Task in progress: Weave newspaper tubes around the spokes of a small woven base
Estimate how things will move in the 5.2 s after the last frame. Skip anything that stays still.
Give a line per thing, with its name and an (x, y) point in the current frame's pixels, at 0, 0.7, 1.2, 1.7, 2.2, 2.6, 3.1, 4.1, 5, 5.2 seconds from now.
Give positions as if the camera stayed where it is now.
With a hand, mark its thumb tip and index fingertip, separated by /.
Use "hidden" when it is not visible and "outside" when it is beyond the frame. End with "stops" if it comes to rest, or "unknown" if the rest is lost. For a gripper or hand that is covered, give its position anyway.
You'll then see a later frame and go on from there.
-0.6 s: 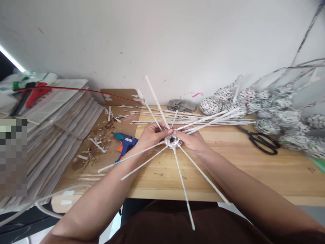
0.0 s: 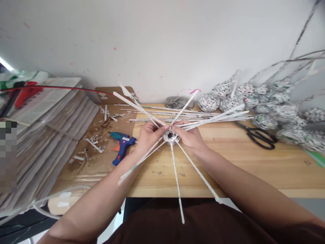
left hand: (171, 126)/(166, 127) (174, 127)/(165, 128) (173, 128)/(166, 131) (178, 134)/(167, 132) (172, 130)/(170, 123) (171, 127)/(167, 124) (170, 128)/(167, 128) (173, 129)/(167, 128) (173, 128)/(168, 129) (170, 127)/(166, 128)

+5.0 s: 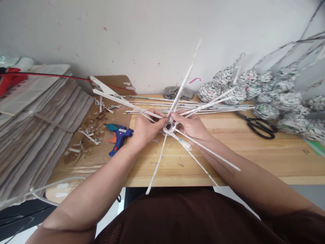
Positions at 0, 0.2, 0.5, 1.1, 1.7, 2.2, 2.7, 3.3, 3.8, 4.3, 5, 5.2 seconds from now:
woven newspaper base with spokes: (170, 127) (167, 126) (169, 128) (170, 128) (168, 128) stops
left hand: (171, 118)/(166, 119) (168, 117)/(164, 118) (170, 119)/(166, 119) (167, 123)/(170, 120) (171, 117)/(168, 116) (161, 111)/(158, 113) (173, 117)/(166, 119) (174, 124)/(169, 120) (168, 118)/(164, 119) (164, 117)/(162, 119) (167, 115)/(162, 119) (168, 116)/(165, 120)
right hand: (171, 114)/(174, 117) (168, 117)/(171, 117) (169, 117)/(174, 118) (170, 120)/(172, 118) (168, 119)/(169, 118) (169, 118)/(172, 117) (166, 120)/(170, 120) (167, 121)/(171, 122) (166, 121)/(170, 122) (164, 123)/(165, 118) (165, 122)/(167, 119) (167, 119)/(169, 120)

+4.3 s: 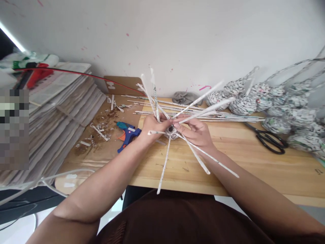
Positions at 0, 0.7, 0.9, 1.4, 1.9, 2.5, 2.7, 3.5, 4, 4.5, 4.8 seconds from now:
woven newspaper base with spokes: (172, 131) (173, 131) (174, 132) (174, 131) (179, 133) (178, 136) (177, 133) (176, 131) (177, 134) stops
left hand: (173, 120)/(170, 123) (177, 119)/(172, 123) (178, 120)/(174, 123) (175, 118)/(174, 122) (173, 139)/(181, 118) (181, 129)/(177, 129) (178, 125)/(174, 124) (176, 122)/(172, 121) (178, 125)/(173, 123) (179, 124)/(173, 123) (180, 125)/(177, 124)
right hand: (174, 126)/(175, 121) (174, 126)/(176, 123) (176, 122)/(178, 124) (177, 122)/(181, 125) (180, 123)/(187, 124) (178, 124)/(181, 125) (183, 118)/(180, 116) (174, 127)/(176, 120) (176, 123)/(179, 125) (178, 122)/(182, 126) (181, 121)/(182, 126)

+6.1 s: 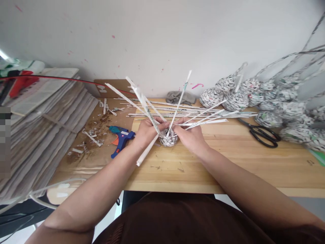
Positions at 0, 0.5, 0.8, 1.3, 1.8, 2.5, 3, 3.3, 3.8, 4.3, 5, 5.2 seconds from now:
left hand: (172, 126)/(166, 126) (173, 128)/(168, 122) (171, 125)/(165, 120) (171, 124)/(165, 121) (169, 123)/(165, 118) (172, 124)/(171, 123) (170, 120)/(170, 122) (174, 126)/(170, 125) stops
right hand: (171, 126)/(173, 128) (172, 125)/(175, 126) (174, 118)/(175, 126) (171, 121)/(172, 126) (170, 126)/(169, 124) (174, 124)/(172, 124) (174, 124)/(174, 125) (173, 122)/(174, 126) (174, 120)/(176, 121) (175, 119)/(179, 119) (172, 124)/(172, 120) (172, 122)/(172, 120)

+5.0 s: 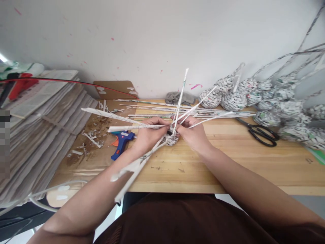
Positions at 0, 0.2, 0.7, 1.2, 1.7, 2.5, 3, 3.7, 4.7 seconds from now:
left hand: (170, 126)/(171, 126) (169, 127)/(170, 126) (172, 125)/(170, 124) (174, 126)/(168, 122) (170, 125)/(168, 124) (168, 121)/(165, 124) (167, 121)/(166, 123) (171, 134)/(175, 123) (171, 126)/(168, 126)
right hand: (171, 124)/(172, 120) (172, 123)/(172, 120) (172, 122)/(173, 121) (172, 124)/(175, 118) (174, 125)/(176, 119) (171, 124)/(175, 125) (168, 125)/(177, 120) (171, 125)/(179, 117) (171, 124)/(174, 124)

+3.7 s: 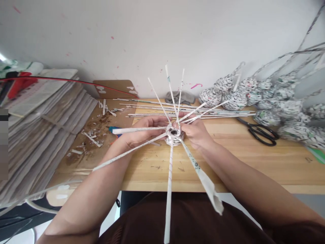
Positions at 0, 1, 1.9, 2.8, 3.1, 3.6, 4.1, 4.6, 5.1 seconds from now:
left hand: (171, 133)/(175, 122) (171, 125)/(168, 126) (171, 125)/(168, 125) (173, 128)/(170, 126) (174, 130)/(169, 125) (170, 128)/(168, 126) (171, 134)/(172, 118) (172, 130)/(169, 125) (174, 131)/(171, 126)
right hand: (171, 125)/(179, 116) (171, 123)/(174, 124) (169, 124)/(173, 126) (173, 128)/(172, 127) (172, 128)/(170, 126) (168, 125)/(170, 123) (172, 125)/(173, 124) (169, 127)/(172, 124) (170, 126)/(169, 120)

